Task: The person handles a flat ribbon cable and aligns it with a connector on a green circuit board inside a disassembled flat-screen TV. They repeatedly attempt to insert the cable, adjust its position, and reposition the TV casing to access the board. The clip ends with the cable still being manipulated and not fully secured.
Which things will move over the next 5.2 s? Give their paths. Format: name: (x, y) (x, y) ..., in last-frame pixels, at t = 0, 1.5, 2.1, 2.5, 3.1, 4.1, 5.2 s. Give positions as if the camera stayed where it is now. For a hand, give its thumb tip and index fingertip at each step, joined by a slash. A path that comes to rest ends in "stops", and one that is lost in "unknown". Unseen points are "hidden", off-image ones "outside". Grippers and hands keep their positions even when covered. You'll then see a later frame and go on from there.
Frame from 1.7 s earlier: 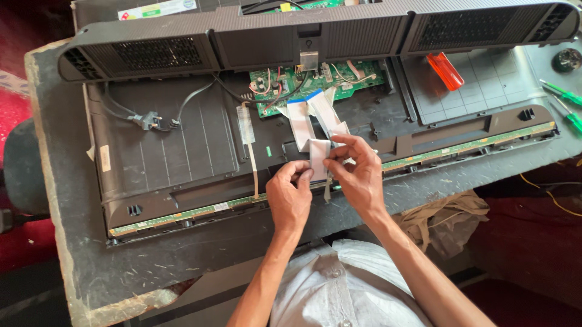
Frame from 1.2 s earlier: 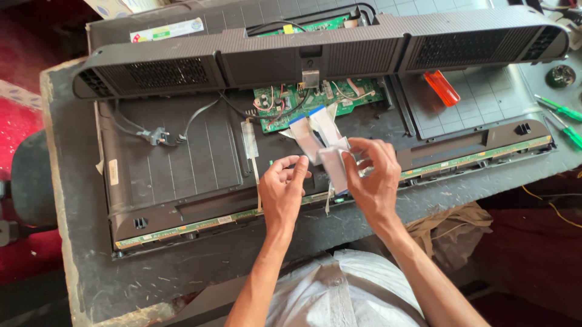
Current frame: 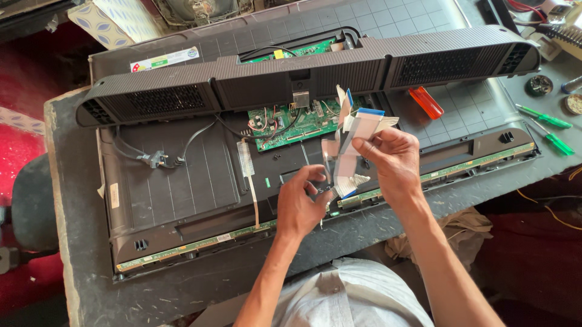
taped pair of white flat ribbon cables with blue ends: (352, 150) (328, 148) (320, 146) (321, 154) (306, 162) (302, 158) (311, 158)
left hand: (331, 195)/(323, 168) (322, 142)/(316, 150) (312, 138)/(310, 150) (310, 146)/(310, 158) (299, 150)/(301, 155) (277, 145)/(282, 137) (304, 177)/(296, 145)
right hand: (355, 143)/(355, 130) (337, 135)/(338, 134) (360, 165)/(352, 153) (361, 178)/(361, 176) (362, 196)/(363, 191) (358, 175)/(361, 169) (369, 167)/(372, 160)

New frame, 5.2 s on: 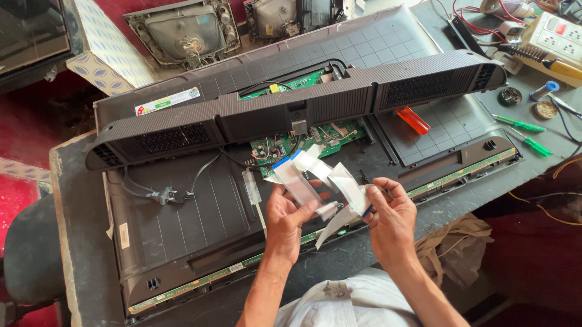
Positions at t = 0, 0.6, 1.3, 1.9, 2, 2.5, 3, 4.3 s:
taped pair of white flat ribbon cables with blue ends: (319, 184) (332, 179) (331, 149) (320, 168) (312, 165) (320, 192) (320, 188) (318, 187)
left hand: (316, 203)/(304, 174) (328, 187)/(327, 170) (357, 232)/(341, 210) (313, 196)/(312, 184) (311, 200)/(310, 190) (310, 212)/(309, 203) (314, 219)/(308, 207) (311, 218)/(304, 205)
right hand: (374, 187)/(375, 180) (373, 183)/(385, 142) (376, 161)/(371, 140) (353, 186)/(349, 160) (352, 186)/(352, 159) (332, 218)/(335, 187) (331, 220)/(335, 173) (327, 216)/(327, 173)

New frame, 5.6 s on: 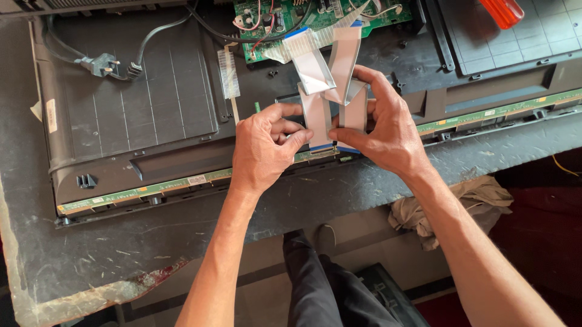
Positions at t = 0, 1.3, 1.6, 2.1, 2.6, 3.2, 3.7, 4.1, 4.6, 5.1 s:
taped pair of white flat ribbon cables with blue ends: (329, 89) (328, 90) (328, 92) (324, 96) (327, 97) (327, 96) (317, 103) (317, 97) (316, 96) (313, 94)
left hand: (311, 132)/(304, 116) (309, 135)/(302, 119) (308, 135)/(302, 120) (308, 137)/(301, 122) (306, 139)/(302, 125) (290, 116)/(279, 99) (279, 73)/(280, 51) (287, 77)/(287, 52) (289, 83)/(291, 62) (287, 75)/(287, 64)
right hand: (332, 135)/(351, 69) (331, 136)/(345, 73) (329, 139)/(347, 73) (326, 155)/(352, 70) (321, 147)/(359, 64) (361, 117)/(410, 65) (333, 87)/(307, 46) (337, 89)/(314, 61) (332, 87)/(312, 66) (325, 83)/(313, 67)

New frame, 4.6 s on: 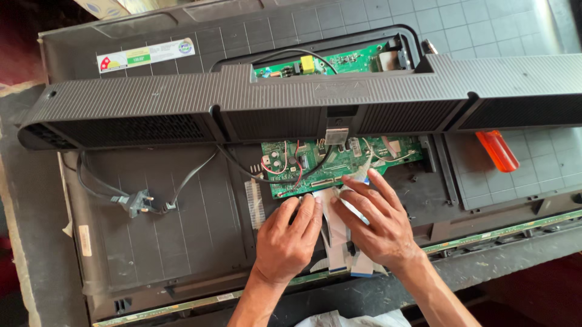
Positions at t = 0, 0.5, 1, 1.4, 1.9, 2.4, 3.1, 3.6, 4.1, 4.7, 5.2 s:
left hand: (315, 218)/(317, 200) (314, 211)/(313, 201) stops
right hand: (354, 217)/(337, 202) (348, 215)/(337, 202) (346, 219)/(334, 202) (349, 224)/(332, 199) (350, 225)/(332, 200) (346, 225)/(331, 200) (349, 216)/(330, 196) stops

